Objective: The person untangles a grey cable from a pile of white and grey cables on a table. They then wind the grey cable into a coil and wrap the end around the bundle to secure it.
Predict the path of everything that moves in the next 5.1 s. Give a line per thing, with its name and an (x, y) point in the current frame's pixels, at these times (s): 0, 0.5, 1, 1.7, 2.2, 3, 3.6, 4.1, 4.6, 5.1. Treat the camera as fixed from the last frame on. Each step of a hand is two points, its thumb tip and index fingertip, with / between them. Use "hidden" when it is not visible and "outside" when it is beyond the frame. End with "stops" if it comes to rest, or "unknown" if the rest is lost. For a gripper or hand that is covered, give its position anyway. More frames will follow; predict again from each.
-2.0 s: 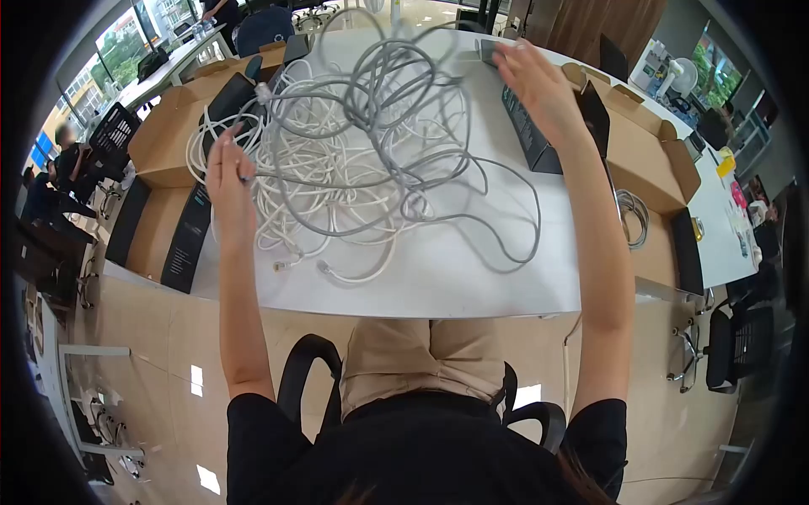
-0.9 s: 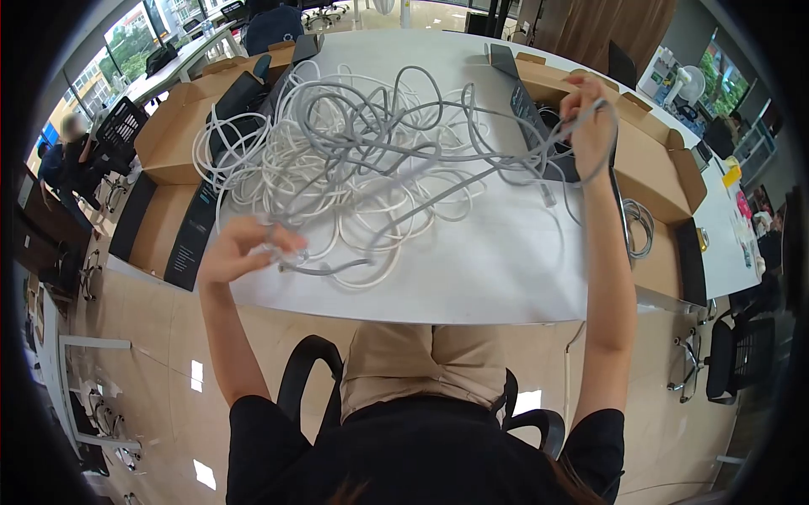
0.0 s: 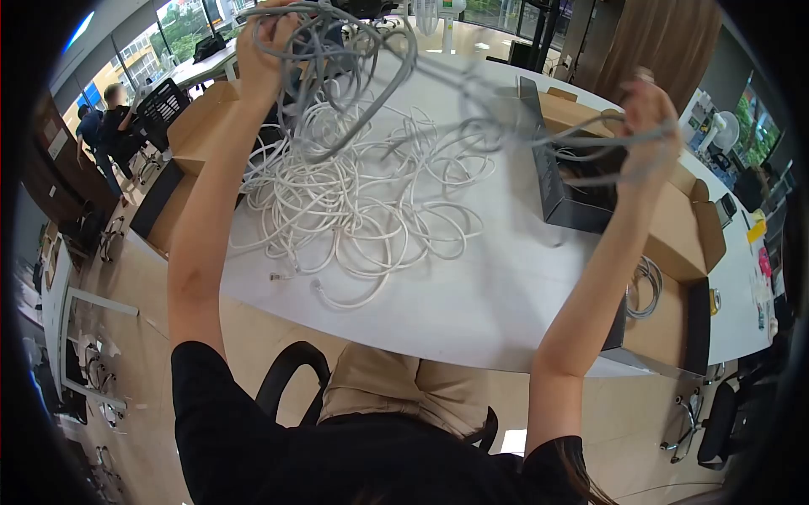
grey cable: (398, 86) (410, 113) (426, 103) (442, 112) (411, 128) (449, 153) (440, 180) (420, 202) (422, 201) (429, 169)
left hand: (309, 19)/outside (338, 51)/(345, 47) (361, 87)/(381, 88) (313, 96)/(324, 88) (349, 110)/(349, 90) (298, 108)/(279, 89) (297, 172)/(324, 131) (429, 166)/(439, 157) (446, 163)/(448, 164) (359, 110)/(367, 111)
right hand: (640, 86)/(630, 85) (589, 108)/(608, 64) (443, 132)/(455, 116) (554, 100)/(543, 97) (452, 165)/(448, 150) (589, 104)/(589, 86) (544, 81)/(539, 80) (479, 87)/(474, 86) (468, 87)/(451, 93) (593, 69)/(590, 54)

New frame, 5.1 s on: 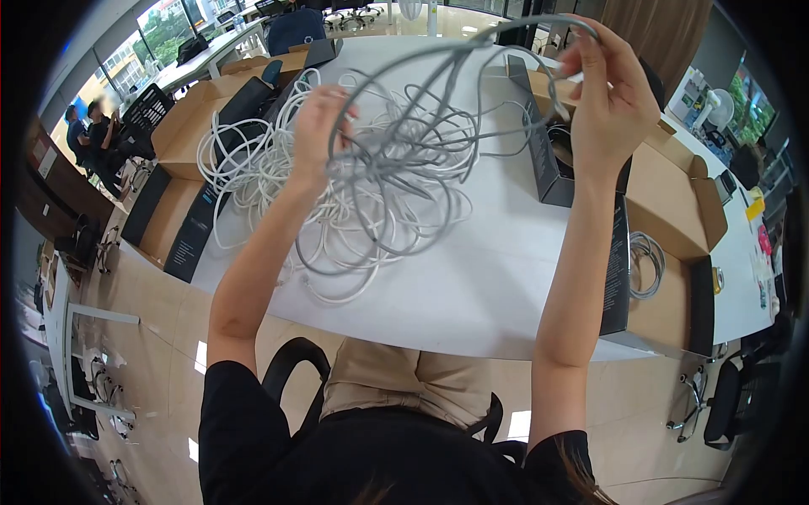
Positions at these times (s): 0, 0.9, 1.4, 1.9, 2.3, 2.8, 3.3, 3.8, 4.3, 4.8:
grey cable: (411, 151) (396, 170) (451, 212) (459, 198) (334, 143) (326, 162) (331, 152) (331, 156) (351, 192) (415, 143)
left hand: (337, 97)/(345, 96) (296, 101)/(309, 89) (363, 208)/(367, 179) (413, 219)/(417, 198) (259, 173)/(274, 163) (257, 184)/(281, 179) (147, 247)/(149, 239) (152, 256)/(157, 240) (245, 186)/(270, 187) (264, 230)/(281, 202)
right hand: (585, 34)/(579, 18) (564, 44)/(539, 42) (709, 76)/(679, 45) (633, 40)/(605, 23) (432, 112)/(404, 71) (378, 149)/(389, 132) (499, 82)/(501, 86) (507, 81)/(506, 78) (445, 110)/(449, 123) (605, 26)/(578, 24)

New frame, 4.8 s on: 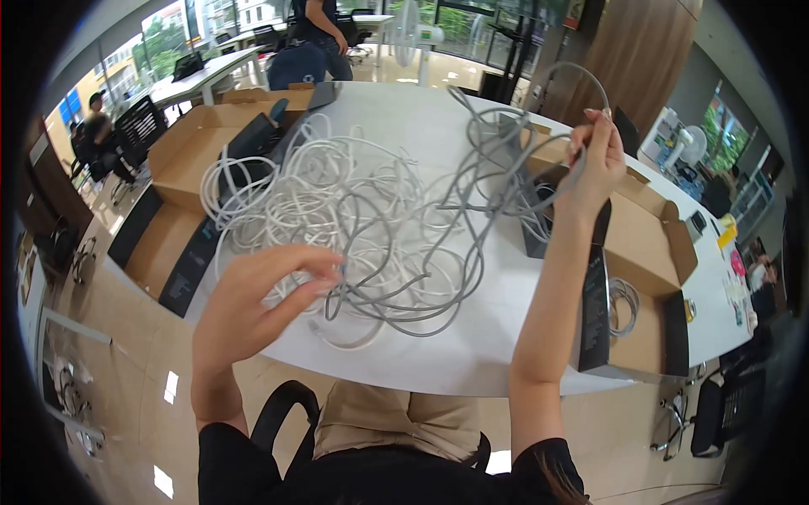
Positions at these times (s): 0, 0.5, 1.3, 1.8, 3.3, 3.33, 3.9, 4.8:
grey cable: (461, 221) (527, 220) (389, 193) (361, 204) (469, 193) (470, 193) (450, 172) (444, 185)
left hand: (322, 288)/(333, 261) (482, 223)/(485, 209) (247, 113)/(244, 105) (221, 117)/(210, 115) (362, 141)/(371, 115) (366, 149)/(378, 122) (422, 135)/(433, 134) (379, 101)/(387, 106)
right hand: (609, 118)/(587, 114) (687, 169)/(669, 156) (669, 174)/(658, 163) (466, 147)/(492, 115) (572, 134)/(559, 136) (573, 134)/(559, 136) (518, 140)/(524, 96) (506, 160)/(508, 154)

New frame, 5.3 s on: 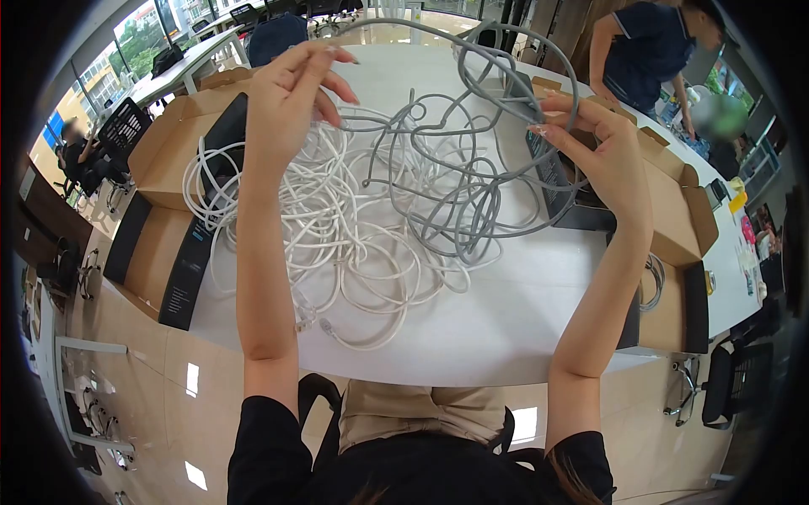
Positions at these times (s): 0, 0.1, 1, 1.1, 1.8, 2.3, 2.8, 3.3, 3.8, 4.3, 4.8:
grey cable: (468, 164) (468, 167) (491, 188) (497, 181) (500, 174) (478, 176) (461, 187) (470, 190) (463, 194) (462, 193) (465, 179)
left hand: (329, 48)/(352, 59) (363, 62)/(384, 77) (439, 194)/(434, 153) (427, 187)/(423, 161) (374, 90)/(377, 49) (177, 115)/(181, 114) (247, 67)/(248, 51) (323, 77)/(344, 103) (331, 81)/(353, 94) (300, 72)/(313, 71) (191, 91)/(207, 86)
right hand: (551, 122)/(547, 108) (543, 114)/(536, 103) (564, 125)/(537, 132) (584, 122)/(552, 120) (690, 119)/(685, 105) (738, 199)/(738, 187) (725, 170)/(727, 158) (658, 118)/(656, 107) (494, 173)/(494, 157) (615, 93)/(603, 76) (725, 163)/(725, 154)

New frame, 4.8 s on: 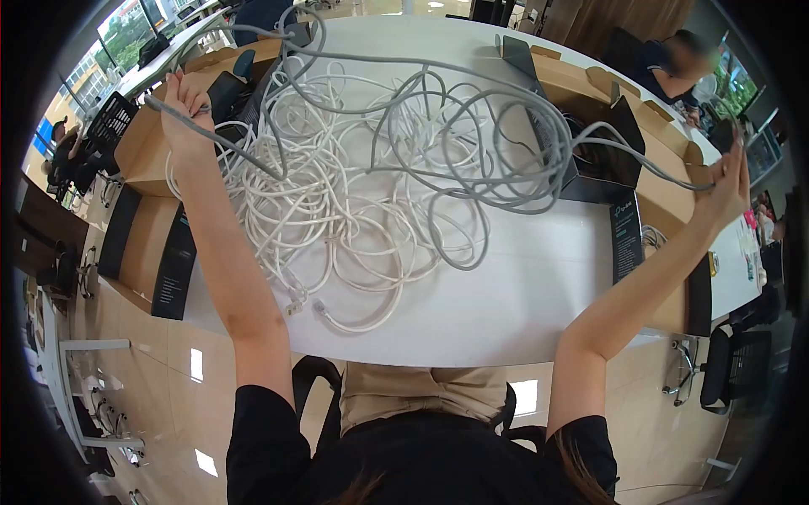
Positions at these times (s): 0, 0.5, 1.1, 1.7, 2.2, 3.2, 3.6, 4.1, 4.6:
grey cable: (461, 145) (476, 156) (490, 179) (510, 191) (471, 170) (467, 156) (473, 154) (492, 153) (463, 138)
left hand: (168, 75)/(184, 68) (275, 30)/(288, 22) (437, 94)/(452, 54) (486, 169)/(482, 140) (430, 74)/(443, 80) (216, 71)/(223, 66) (366, 92)/(377, 63) (428, 169)/(437, 151) (307, 38)/(310, 35)
right hand: (737, 144)/(736, 134) (669, 88)/(664, 79) (495, 68)/(491, 59) (607, 50)/(533, 39) (497, 89)/(485, 65) (706, 110)/(696, 97) (655, 78)/(642, 73) (620, 80)/(625, 73) (473, 198)/(461, 151)

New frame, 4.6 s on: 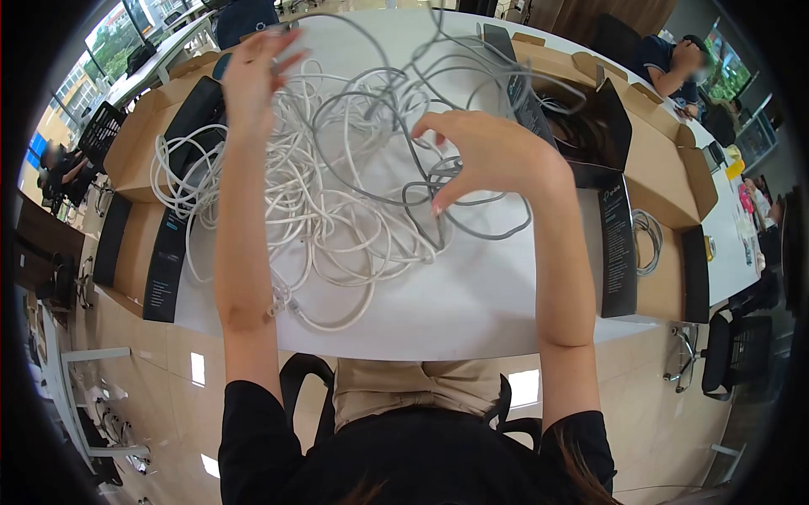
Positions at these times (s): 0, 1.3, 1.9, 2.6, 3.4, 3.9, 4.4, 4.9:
grey cable: (436, 126) (484, 95) (418, 92) (413, 123) (525, 139) (500, 154) (491, 141) (478, 154)
left hand: (273, 39)/(277, 36) (272, 38)/(284, 48) (204, 71)/(206, 82) (203, 59)/(206, 56) (462, 53)/(502, 34) (481, 102)/(465, 106) (396, 50)/(386, 54) (438, 77)/(415, 67)
right hand: (443, 187)/(430, 140) (723, 115)/(719, 107) (643, 69)/(637, 64) (711, 129)/(708, 128) unknown

